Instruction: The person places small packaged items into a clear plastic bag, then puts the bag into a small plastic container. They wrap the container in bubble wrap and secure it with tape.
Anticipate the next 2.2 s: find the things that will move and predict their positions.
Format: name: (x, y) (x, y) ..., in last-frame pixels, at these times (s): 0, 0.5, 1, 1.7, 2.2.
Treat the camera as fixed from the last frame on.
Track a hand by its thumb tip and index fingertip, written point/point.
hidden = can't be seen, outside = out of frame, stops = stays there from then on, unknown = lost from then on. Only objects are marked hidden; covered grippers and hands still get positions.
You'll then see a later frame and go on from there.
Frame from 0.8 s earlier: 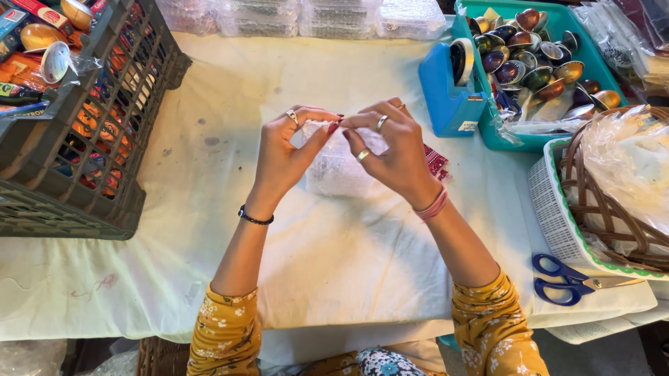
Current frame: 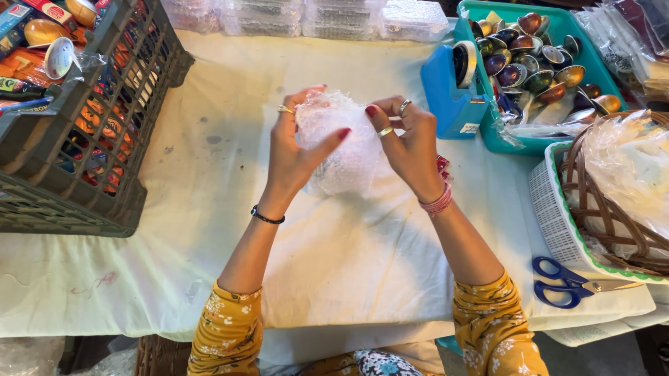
bubble-wrapped plastic container: (339, 144) (340, 147) (344, 151) (344, 149) (340, 159)
left hand: (339, 124)/(319, 90) (343, 121)/(329, 113) (343, 128)/(332, 116) (320, 119)/(334, 113) (332, 133)/(337, 120)
right hand: (369, 111)/(369, 112) (360, 122)/(368, 115) (359, 129)/(366, 115) (362, 117)/(358, 113) (355, 130)/(350, 119)

